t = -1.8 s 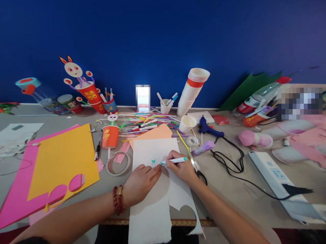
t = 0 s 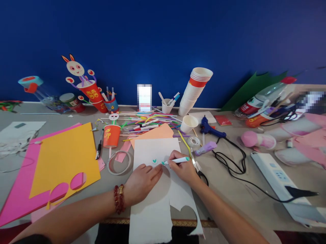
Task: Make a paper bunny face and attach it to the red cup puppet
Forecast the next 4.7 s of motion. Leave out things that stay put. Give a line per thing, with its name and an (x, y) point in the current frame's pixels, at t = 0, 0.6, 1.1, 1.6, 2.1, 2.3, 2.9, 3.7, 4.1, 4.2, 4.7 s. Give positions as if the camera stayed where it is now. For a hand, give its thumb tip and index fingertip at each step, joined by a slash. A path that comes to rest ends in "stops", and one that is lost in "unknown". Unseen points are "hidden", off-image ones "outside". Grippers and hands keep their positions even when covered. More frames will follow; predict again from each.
white marker with teal ends: (177, 161) (178, 160) (178, 160) (178, 160) (178, 160) (180, 158) (182, 157) (178, 182) (170, 184) (172, 183) (169, 187)
left hand: (153, 178)/(162, 171) (153, 178)/(162, 171) (152, 178)/(162, 171) (152, 177)/(161, 171) (153, 177)/(162, 171) (153, 177)/(162, 171) (155, 177)/(163, 172) (159, 183)/(161, 175) (157, 190)/(162, 181) (159, 192)/(162, 183) (153, 175)/(159, 181)
right hand: (169, 161)/(171, 164) (170, 160)/(172, 164) (171, 160)/(173, 163) (171, 160)/(173, 164) (170, 160)/(172, 164) (171, 158)/(171, 161) (172, 154)/(172, 155) (169, 180)/(167, 184) (166, 185)/(161, 185) (171, 180)/(168, 186) (167, 178)/(163, 188)

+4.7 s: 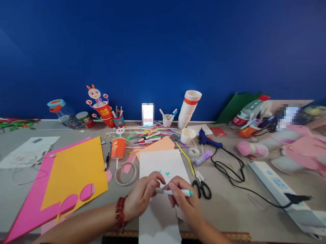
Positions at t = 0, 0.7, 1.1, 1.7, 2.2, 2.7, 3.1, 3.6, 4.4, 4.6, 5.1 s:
white marker with teal ends: (174, 192) (176, 192) (156, 135) (153, 139) stops
left hand: (159, 180)/(164, 188) (168, 191)/(175, 179) (150, 141)/(151, 140) (159, 161)/(160, 158) (168, 178)/(168, 172) (170, 178)/(169, 173) (169, 177)/(169, 173) (168, 177)/(169, 173) (164, 175)/(169, 170) (161, 180)/(164, 177) (154, 180)/(156, 180)
right hand: (172, 183)/(168, 193) (171, 183)/(168, 197) (188, 170)/(181, 167) (205, 191)/(202, 186) (190, 187)/(188, 181) (178, 180)/(173, 176) (178, 179)/(172, 174) (177, 179)/(174, 174) (176, 175)/(174, 176) (175, 175)/(175, 177) (174, 181)/(170, 180)

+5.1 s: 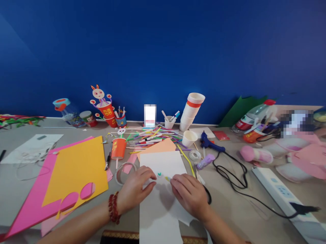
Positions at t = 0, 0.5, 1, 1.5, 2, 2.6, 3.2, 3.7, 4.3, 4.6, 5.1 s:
large thin roll of double-sided tape: (126, 174) (127, 174) (142, 177) (150, 176) (155, 171) (156, 171) (156, 172) (157, 174) (132, 178) stops
left hand: (154, 181)/(156, 182) (123, 184)/(125, 184) (142, 188)/(142, 189) (148, 188)/(150, 186) (160, 187)/(164, 182) (160, 186)/(165, 184) (160, 186)/(166, 185) (158, 187)/(165, 185) (138, 185)/(140, 182) (169, 183)/(169, 177) (168, 179)/(172, 175)
right hand: (175, 183)/(170, 183) (178, 180)/(175, 182) (177, 179)/(176, 182) (173, 177)/(174, 180) (168, 186)/(167, 180) (169, 185)/(168, 184) (168, 185)/(166, 187) (168, 187)/(165, 190) (186, 180)/(185, 182) (182, 172)/(182, 175) (186, 171)/(185, 173)

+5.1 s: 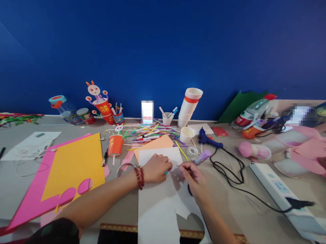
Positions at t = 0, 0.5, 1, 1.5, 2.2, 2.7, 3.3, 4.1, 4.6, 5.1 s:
small paper eye cutout with teal mark: (167, 172) (167, 174) (167, 173) (164, 174) (160, 171) (165, 180) (165, 179) (165, 175) (165, 176) (168, 188)
left hand: (165, 174)/(169, 171) (164, 175)/(168, 172) (164, 174)/(168, 172) (164, 174)/(162, 168) (161, 174)/(161, 168) (166, 184)/(167, 176) (164, 183)/(168, 176) (164, 179)/(160, 175) (161, 182)/(162, 181) (160, 192)/(168, 191)
right hand: (182, 167)/(181, 169) (176, 173)/(175, 164) (173, 174)/(172, 157) (172, 177)/(178, 164) (172, 181)/(176, 165) (170, 178)/(170, 182) (169, 178)/(170, 181) (172, 181)/(167, 178) (173, 181)/(167, 179) (176, 192)/(170, 192)

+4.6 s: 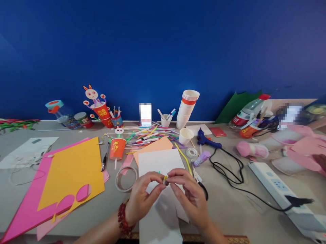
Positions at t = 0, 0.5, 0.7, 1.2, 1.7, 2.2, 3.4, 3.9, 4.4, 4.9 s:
small paper eye cutout with teal mark: (166, 180) (169, 191) (170, 195) (167, 193) (167, 189) (166, 188) (163, 176) stops
left hand: (162, 185)/(163, 184) (161, 196)/(169, 195) (161, 200)/(170, 199) (161, 194)/(164, 197) (161, 190)/(162, 195) (160, 190)/(161, 193) (159, 180)/(161, 183) (157, 183)/(162, 183) stops
right hand: (173, 184)/(167, 183) (177, 195)/(171, 195) (179, 199)/(173, 201) (179, 188)/(180, 181) (172, 191)/(172, 191) (172, 188)/(173, 193) (167, 181)/(162, 180) stops

